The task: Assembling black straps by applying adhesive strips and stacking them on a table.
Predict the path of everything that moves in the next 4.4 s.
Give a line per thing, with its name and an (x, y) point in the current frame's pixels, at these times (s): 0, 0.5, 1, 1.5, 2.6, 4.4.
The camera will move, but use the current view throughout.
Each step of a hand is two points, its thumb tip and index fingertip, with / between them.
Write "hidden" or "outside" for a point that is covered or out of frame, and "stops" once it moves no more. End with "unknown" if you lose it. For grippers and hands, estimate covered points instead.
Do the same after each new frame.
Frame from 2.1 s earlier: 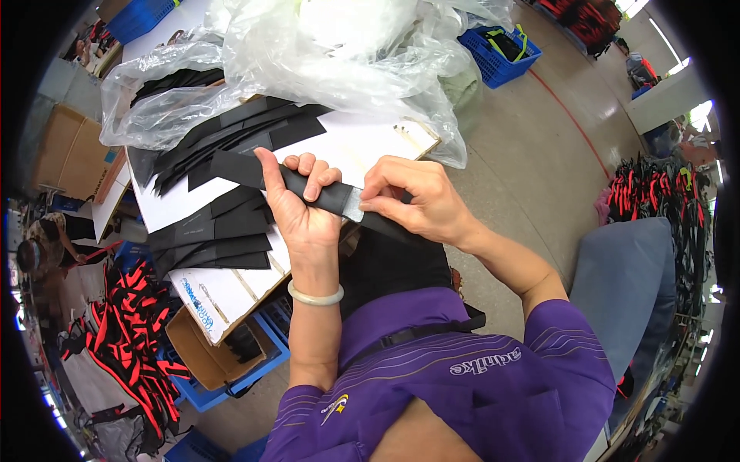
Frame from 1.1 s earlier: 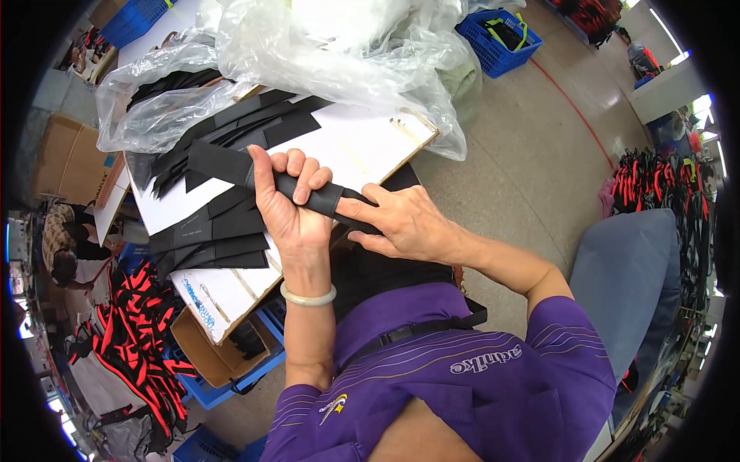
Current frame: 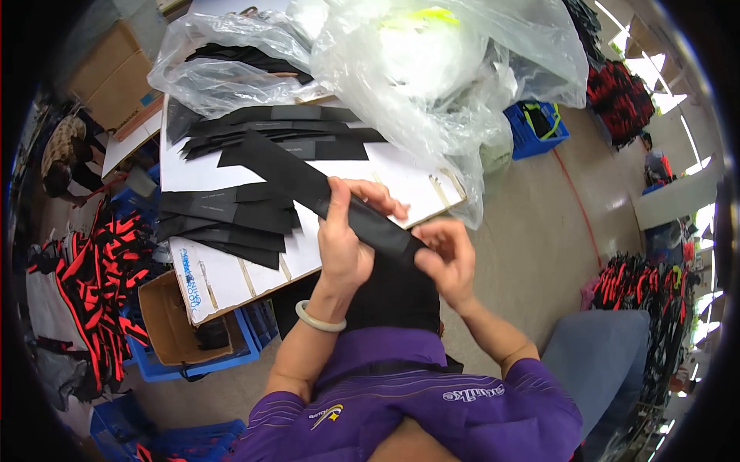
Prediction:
left hand: (330, 180)/(376, 199) (380, 258)/(379, 221) (375, 253)/(380, 216) (380, 252)/(381, 216) (379, 247)/(384, 215) (395, 255)/(400, 243)
right hand: (410, 254)/(414, 236) (394, 230)/(388, 218) (410, 233)/(405, 212) (407, 231)/(404, 212) unknown

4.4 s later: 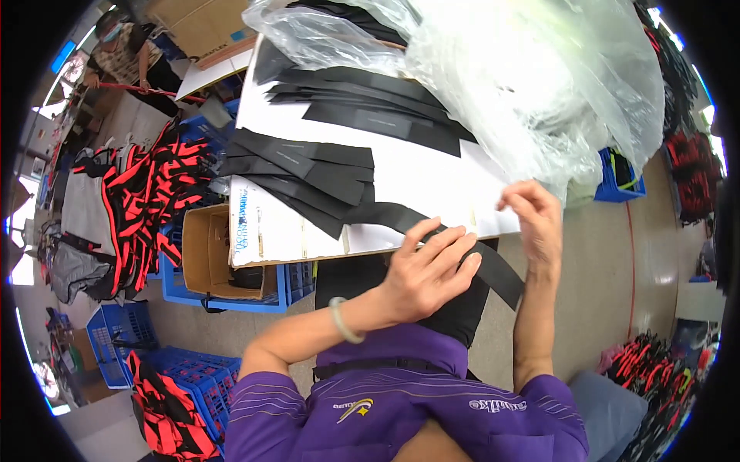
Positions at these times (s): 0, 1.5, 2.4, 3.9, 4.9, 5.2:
black strap with label sleeve: (434, 234) (271, 165) stops
black strap with label sleeve: (382, 124) (370, 133) (368, 167) (396, 181) (371, 189) (358, 208)
left hand: (455, 265)/(463, 256) (266, 206)/(266, 174) (397, 177)/(396, 190) (382, 148)/(400, 149) (352, 132)/(365, 164) (340, 153)/(349, 179)
right hand: (499, 199)/(495, 199) (372, 145)/(377, 131) (413, 208)/(434, 169) (422, 213)/(436, 200) (482, 57)/(485, 58) (507, 69)/(506, 72)

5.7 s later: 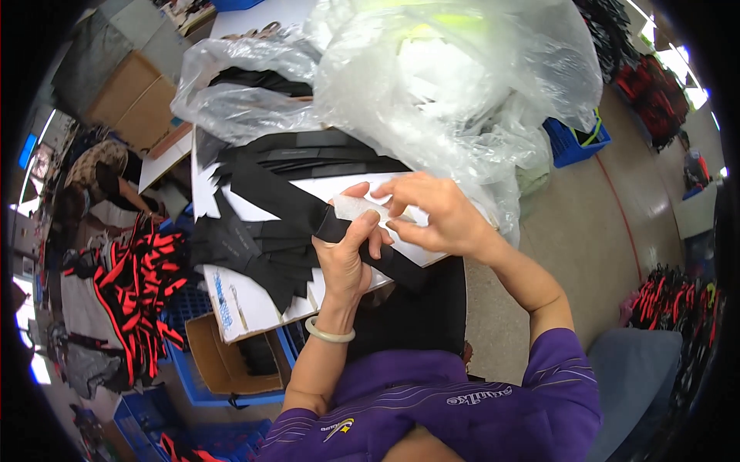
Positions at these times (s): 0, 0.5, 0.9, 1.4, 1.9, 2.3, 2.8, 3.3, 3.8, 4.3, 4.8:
black strap with label sleeve: (341, 229) (322, 240) (325, 244) (291, 261) (303, 271) (305, 261) (321, 260) (316, 261) (327, 274) (348, 268) (358, 273)
small translucent white strip: (361, 210) (349, 234) (364, 251) (339, 278) (359, 275) (364, 278) (353, 279) hidden hidden hidden hidden
left hand: (375, 214)/(365, 187) (360, 226)/(359, 227) (355, 226)/(365, 236) (226, 222)/(258, 233) (235, 238)/(277, 245) (238, 228)/(275, 237) (266, 218)/(297, 233) (265, 221)/(294, 232) (288, 251)/(328, 268) (302, 257)/(363, 253) (301, 242)/(357, 239)
right hand: (392, 228)/(400, 214) (372, 248)/(373, 227) (374, 247)/(377, 240) (354, 285)/(365, 275) (359, 277)/(373, 269) (376, 292)/(392, 280) (362, 285)/(366, 278) (361, 310)/(349, 282) (372, 303)/(369, 285) (398, 302)/(398, 276) (413, 282)/(411, 263)

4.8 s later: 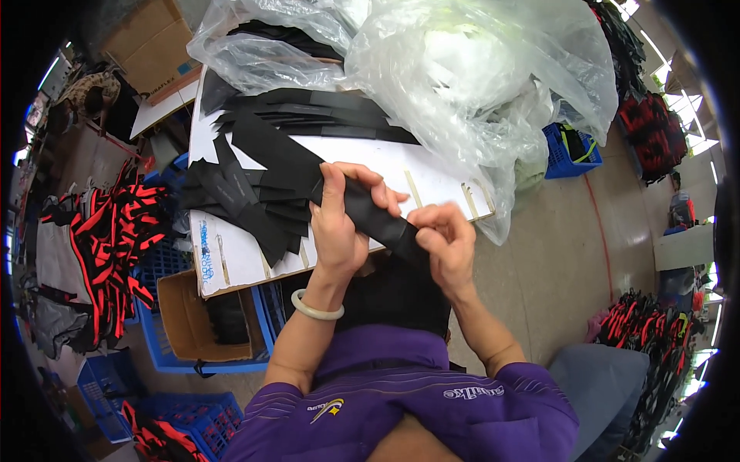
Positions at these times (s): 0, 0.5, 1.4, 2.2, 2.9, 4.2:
black strap with label sleeve: (368, 215) (382, 208) (391, 214) stops
left hand: (320, 169)/(375, 177) (386, 244)/(387, 212) (405, 249)/(411, 214) (402, 248)/(407, 217) (412, 250)/(419, 219) (398, 244)/(406, 216)
right hand: (416, 236)/(417, 216) (410, 217)/(409, 210) (437, 227)/(439, 213) (407, 213)/(409, 199) (351, 227)/(351, 214) (454, 201)/(465, 193)

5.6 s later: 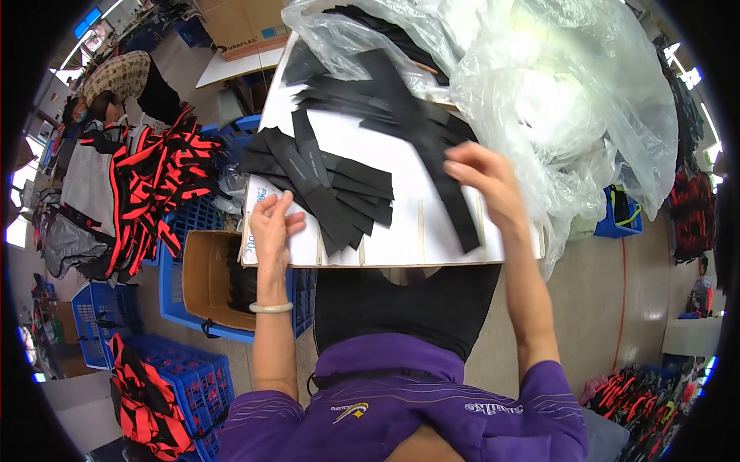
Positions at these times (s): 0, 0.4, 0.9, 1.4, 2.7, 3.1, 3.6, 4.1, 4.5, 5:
black strap with label sleeve: (425, 144) (317, 183) (323, 185) (351, 202) hidden hidden hidden hidden hidden hidden
stack of black straps: (317, 185) (310, 192) (315, 192) (339, 207) (397, 261) (400, 265) (219, 251) (209, 306) (264, 286) (259, 258)
left hand: (288, 194)/(279, 197) (306, 189)/(302, 192) (308, 185)/(314, 180) (341, 238)/(351, 204) (379, 281)/(405, 263) (385, 292)/(404, 267) (226, 268)/(230, 248) (206, 299)/(205, 298) (276, 282)/(271, 296) (232, 261)/(229, 263)
right hand: (451, 170)/(449, 166) (332, 170)/(338, 171) (332, 179)/(333, 180) (368, 226)/(371, 203) (414, 145)/(387, 162) (409, 148)/(389, 171) (433, 113)/(406, 135) (347, 207)/(350, 201) (358, 229)/(359, 215) (335, 226)/(340, 211)

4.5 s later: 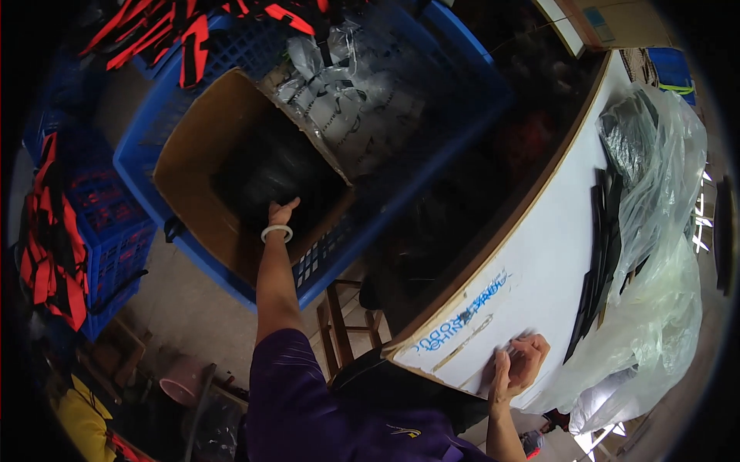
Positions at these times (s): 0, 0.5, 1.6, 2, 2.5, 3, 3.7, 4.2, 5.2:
stack of black straps: (275, 185) (314, 182) hidden hidden hidden hidden hidden hidden hidden
fanned pile of black straps: (601, 254) (601, 254) (551, 316) (553, 307) (555, 304) (564, 323) (570, 346) stops
black strap with label sleeve: hidden hidden hidden (565, 239) (569, 243) (568, 259) (564, 248) (583, 321) (546, 361)
left hand: (297, 198)/(275, 202) (278, 165)/(267, 158) (547, 236)/(548, 205) (570, 204)/(555, 159) (585, 198)/(580, 159) (552, 274)/(573, 225) (502, 302)/(555, 266) (592, 367)/(598, 349) (578, 392)/(574, 383)
right hand: (502, 352)/(515, 345) (494, 337)/(513, 335) (565, 361)/(567, 349) (574, 356)/(571, 342) (579, 334)/(584, 319) (567, 322)/(581, 313) (571, 283)/(579, 277) (590, 369)/(584, 360) (543, 406)/(540, 401)

